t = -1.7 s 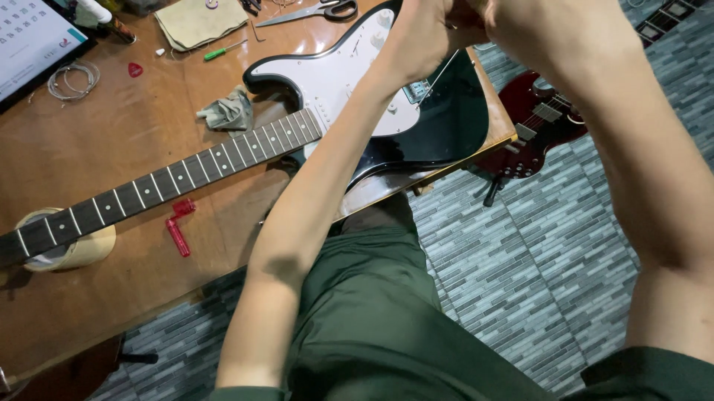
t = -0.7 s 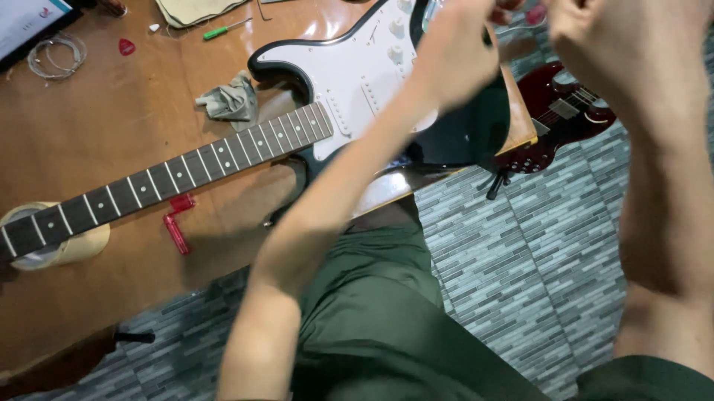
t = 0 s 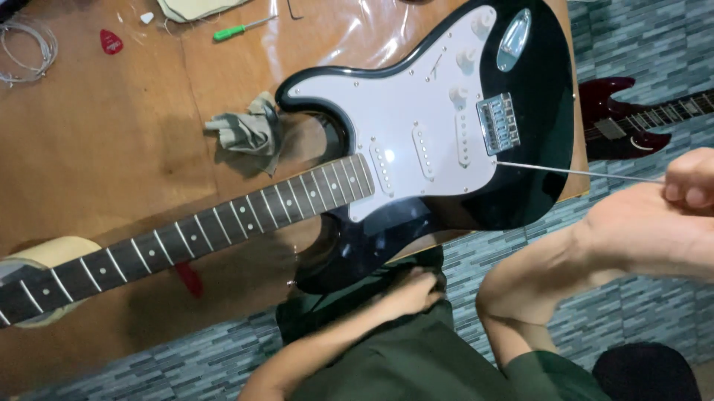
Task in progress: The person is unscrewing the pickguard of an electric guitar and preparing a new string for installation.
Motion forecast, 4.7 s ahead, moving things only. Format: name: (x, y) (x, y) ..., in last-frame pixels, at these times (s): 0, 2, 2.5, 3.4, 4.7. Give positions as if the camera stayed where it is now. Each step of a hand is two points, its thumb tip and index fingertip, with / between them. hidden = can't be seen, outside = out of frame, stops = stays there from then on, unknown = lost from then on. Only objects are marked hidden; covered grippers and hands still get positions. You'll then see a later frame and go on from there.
long screwdriver with red and purple handle: (625, 177) (649, 181) (656, 191) (649, 184) (661, 218)
left hand: (444, 294)/(443, 291) (435, 251)/(442, 266) (435, 254)/(442, 253) (438, 253)/(441, 254) (518, 270)/(524, 259)
right hand: outside/(693, 216) outside/(712, 181) (690, 216)/outside (684, 197)/outside (693, 244)/(691, 261)

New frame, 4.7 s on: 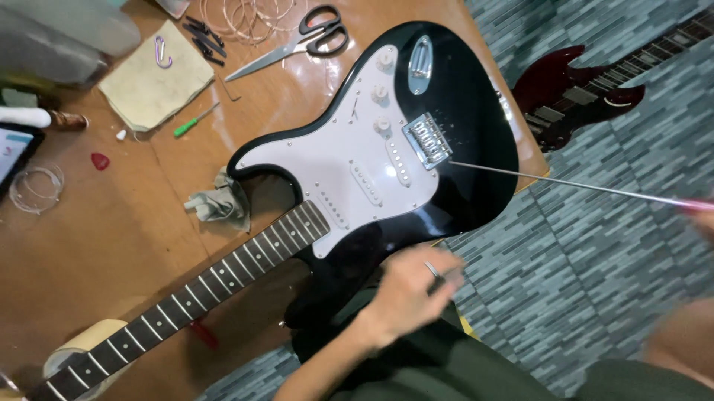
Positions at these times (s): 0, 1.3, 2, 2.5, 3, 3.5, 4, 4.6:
long screwdriver with red and purple handle: (608, 190) (581, 118) (465, 134) (594, 180) (576, 166) (443, 153) (521, 175) (507, 97)
left hand: (456, 276)/(460, 265) (434, 153)/(414, 116) (447, 153)/(427, 107) (527, 208)/(511, 163) (463, 293)/(470, 275) (445, 307)/(438, 302) (470, 271)/(459, 230) (421, 171)/(421, 164)
right hand: (642, 209)/(648, 226) (679, 85)/(643, 115) (459, 136)/(448, 118) (578, 174)/(579, 167) (559, 167)/(559, 153) (414, 160)/(440, 156) (626, 125)/(614, 104) (578, 61)/(585, 47)

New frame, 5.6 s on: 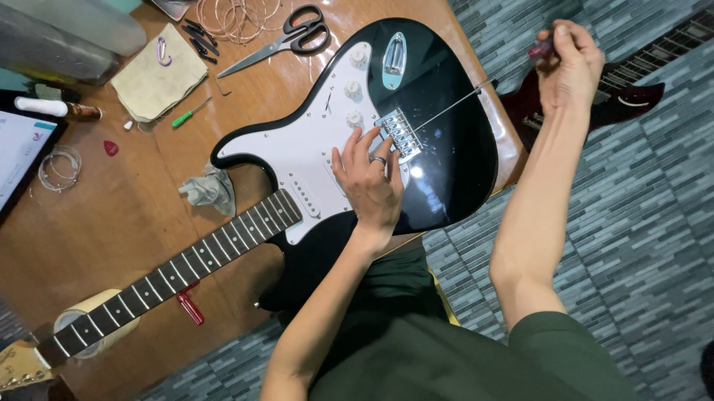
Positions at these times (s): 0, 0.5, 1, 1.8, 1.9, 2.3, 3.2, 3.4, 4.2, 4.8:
right hand: (555, 28)/(558, 24) (563, 37)/(554, 47) (551, 49)/(546, 40) (541, 48)/(535, 39) (541, 37)/(536, 45) (549, 29)/(545, 42) (554, 50)/(573, 37) (549, 49)/(567, 37) (551, 48)/(556, 30) (556, 26)/(568, 48)

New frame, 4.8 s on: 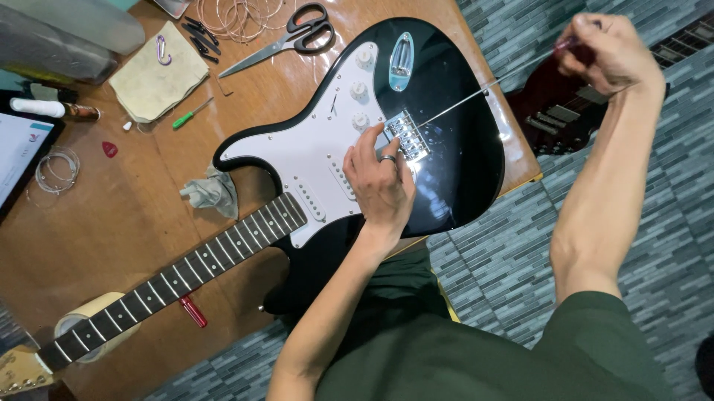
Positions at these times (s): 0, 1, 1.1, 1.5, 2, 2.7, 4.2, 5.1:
long screwdriver with red and purple handle: (507, 78) (501, 79) (499, 80) (503, 83) (502, 77) (501, 94) (515, 83) (515, 87)
left hand: (394, 156)/(396, 143) (392, 153)/(386, 136) (391, 153)/(383, 133) (391, 149)/(392, 130) (387, 146)/(391, 126) (397, 154)/(395, 135) (409, 163)/(401, 156) (409, 165)/(400, 156)
right hand: (564, 26)/(576, 48) (553, 35)/(557, 37) (545, 45)/(551, 31) (573, 21)/(566, 51) (573, 27)/(570, 46) (564, 41)/(566, 58) (573, 48)/(572, 43) (579, 19)/(583, 64)

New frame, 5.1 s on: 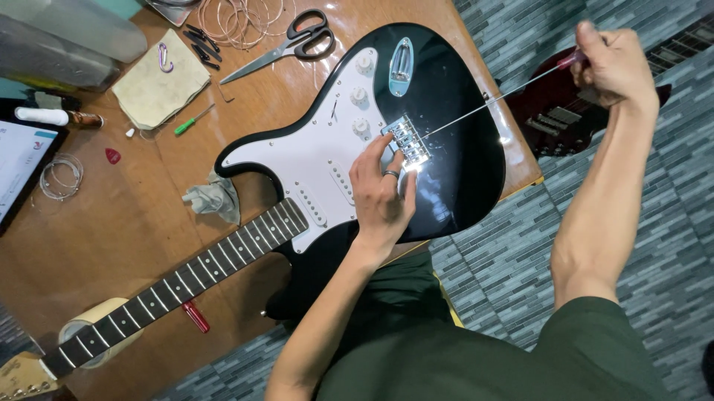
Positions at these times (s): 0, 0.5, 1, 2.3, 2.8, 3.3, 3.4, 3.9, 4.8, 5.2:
long screwdriver with red and purple handle: (517, 88) (515, 85) (517, 89) (521, 108) (520, 108) (517, 108) (519, 109) (514, 95) (588, 110) (488, 127)
left hand: (410, 168)/(401, 159) (409, 169)/(400, 157) (412, 167)/(401, 156) (423, 177)/(407, 157) (419, 173)/(409, 142) (416, 171)/(408, 143) (417, 172)/(405, 144) (418, 166)/(407, 140) (406, 179)/(399, 167) (408, 168)/(413, 172)
right hand: (580, 19)/(584, 64) (570, 34)/(562, 44) (571, 54)/(568, 53) (573, 64)/(585, 83) (573, 64)/(586, 82) (572, 82)/(573, 73) (574, 75)/(575, 80) (572, 54)/(581, 72) (568, 149)/(561, 136) (482, 179)/(476, 160)

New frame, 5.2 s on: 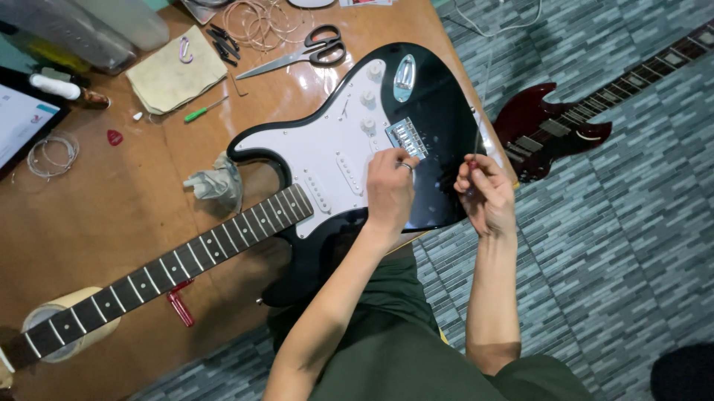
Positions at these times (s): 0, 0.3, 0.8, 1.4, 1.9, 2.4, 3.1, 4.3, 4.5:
long screwdriver with red and purple handle: (477, 134) (485, 127) (315, 128) (202, 145) (209, 131) stops
small metal bridge screw: hidden hidden hidden hidden hidden (71, 326) outside outside outside
left hand: (411, 161)/(415, 165) (399, 172)/(396, 156) (369, 245)/(363, 238) (104, 367)/(103, 363) (139, 357)/(136, 352) (67, 344)/(46, 327) outside outside outside
right hand: (474, 174)/(469, 157) (474, 174)/(473, 156) (354, 130)/(345, 123) (149, 163)/(154, 156) (65, 211)/(48, 196) (77, 313)/(76, 314) (271, 398)/(264, 397) outside/(311, 398) (321, 397)/(315, 396)

